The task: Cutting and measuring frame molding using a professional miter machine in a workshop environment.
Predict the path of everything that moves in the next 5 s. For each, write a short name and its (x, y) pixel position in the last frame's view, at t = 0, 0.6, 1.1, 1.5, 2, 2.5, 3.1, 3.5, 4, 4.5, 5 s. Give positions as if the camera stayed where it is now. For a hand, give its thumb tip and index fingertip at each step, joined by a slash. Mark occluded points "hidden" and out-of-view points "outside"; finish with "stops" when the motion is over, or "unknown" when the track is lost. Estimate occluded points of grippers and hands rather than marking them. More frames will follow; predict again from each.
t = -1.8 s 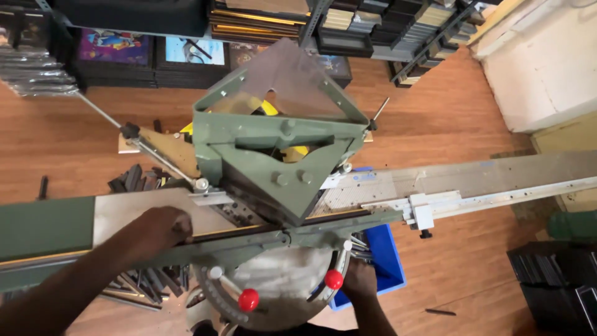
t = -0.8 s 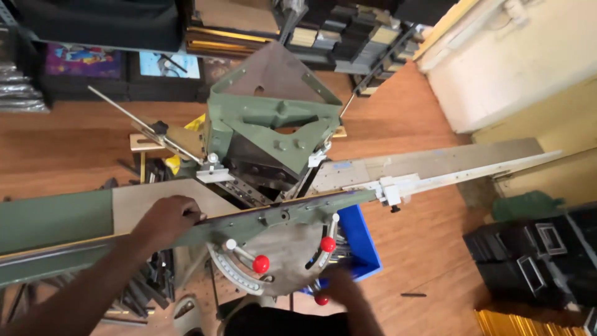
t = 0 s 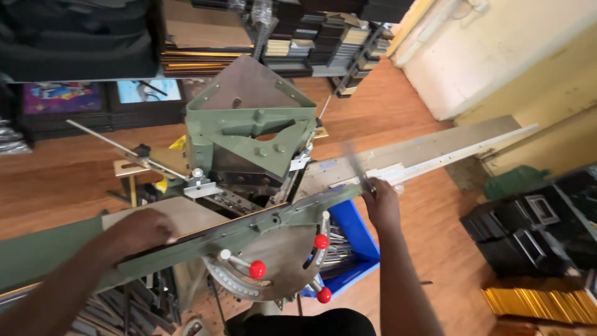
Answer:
dark molding strip with gold edge: (131, 256) (180, 241) (179, 246) (185, 242) (186, 245) (185, 244) (188, 241) (175, 245) (144, 252) (157, 257) (177, 241)
short dark mitered molding piece: (357, 168) (350, 239) hidden hidden hidden hidden hidden hidden hidden hidden hidden
short dark mitered molding piece: hidden hidden hidden hidden hidden hidden hidden (308, 190) (308, 190) (315, 205) (327, 194)
machine lever with red ball knob: (324, 295) (324, 295) (326, 290) (338, 265) (337, 271) (343, 253) (343, 248) (344, 252) (324, 277) (333, 295) (333, 295)
left hand: (174, 241)/(174, 237) (177, 240)/(176, 239) (182, 241)/(183, 241) (180, 244)/(180, 245) (182, 243)/(183, 243) (181, 243)/(181, 243) (183, 240)/(181, 242) (185, 241)/(182, 243) (180, 241)/(181, 237) (141, 257)/(141, 254) (173, 243)/(170, 240)
right hand: (360, 195)/(363, 190) (352, 262)/(359, 263) (308, 277)/(318, 273) (324, 261)/(329, 257) (322, 264)/(329, 263) (326, 251)/(331, 246) (325, 248)/(328, 243) (328, 252)/(331, 247) (313, 276)/(311, 269) (342, 199)/(333, 192) (338, 197)/(333, 188)

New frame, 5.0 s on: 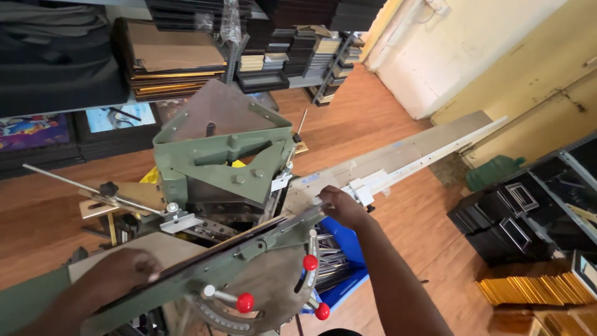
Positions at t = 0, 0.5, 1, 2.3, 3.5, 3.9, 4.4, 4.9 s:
dark molding strip with gold edge: (163, 275) (200, 265) (208, 261) (197, 270) (198, 263) (199, 263) (182, 272) (138, 286)
short dark mitered molding piece: (312, 208) (389, 264) hidden hidden hidden hidden hidden hidden
machine lever with red ball knob: (322, 311) (322, 311) (331, 312) (332, 274) (333, 263) (334, 262) (335, 259) (324, 307)
left hand: (159, 277)/(156, 275) (194, 266)/(197, 263) (189, 271)/(200, 265) (191, 264)/(190, 267) (190, 256)/(192, 261) (190, 258)/(192, 260) (192, 256)/(194, 262) (175, 266)/(177, 267)
right hand: (325, 210)/(319, 201) (360, 271)/(357, 272) (315, 303)/(320, 288) (318, 277)/(322, 271) (318, 264)/(323, 256) (317, 263)/(321, 254) (317, 259)/(321, 250) (309, 291)/(317, 285)

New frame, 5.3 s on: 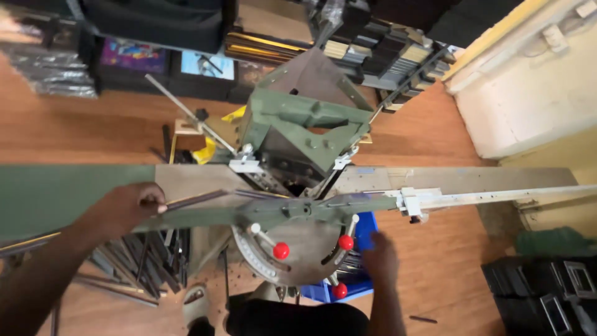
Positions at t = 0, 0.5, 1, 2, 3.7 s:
dark molding strip with gold edge: (117, 217) (98, 230) (74, 220) outside hidden
short dark mitered molding piece: (261, 194) (261, 194) (264, 191) (284, 188) hidden
left hand: (167, 211)/(165, 208) (169, 210)/(167, 206) (168, 202)/(168, 198) (3, 190)/(10, 202) unknown
right hand: (369, 247)/(372, 237) (282, 203)/(277, 194) (251, 195)/(247, 187) (254, 170)/(253, 179) (417, 313)/(428, 307)

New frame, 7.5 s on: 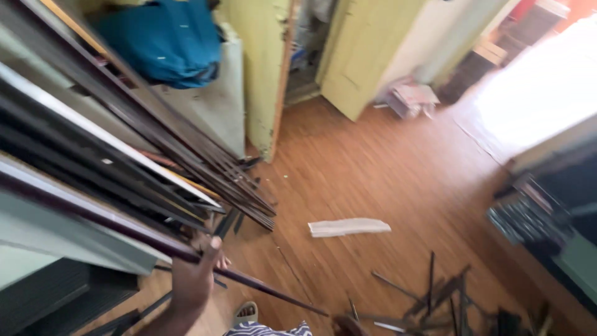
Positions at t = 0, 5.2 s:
long dark molding strip with gold edge: (168, 245) outside

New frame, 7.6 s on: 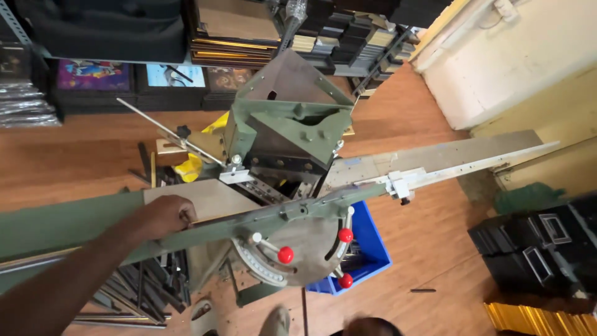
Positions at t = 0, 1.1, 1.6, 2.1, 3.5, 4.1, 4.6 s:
long dark molding strip with gold edge: (159, 233) (201, 222) (198, 225) (202, 221) (210, 224) (205, 224) (202, 214)
machine lever with red ball knob: (346, 281) (357, 256) (360, 258) (362, 248) (367, 239) (352, 273) (354, 275)
left hand: (186, 224)/(193, 220) (199, 221)/(207, 218) (200, 222)/(207, 219) (199, 221)/(210, 218) (208, 227)/(212, 221) (207, 225)/(216, 218) (239, 207)/(240, 202)

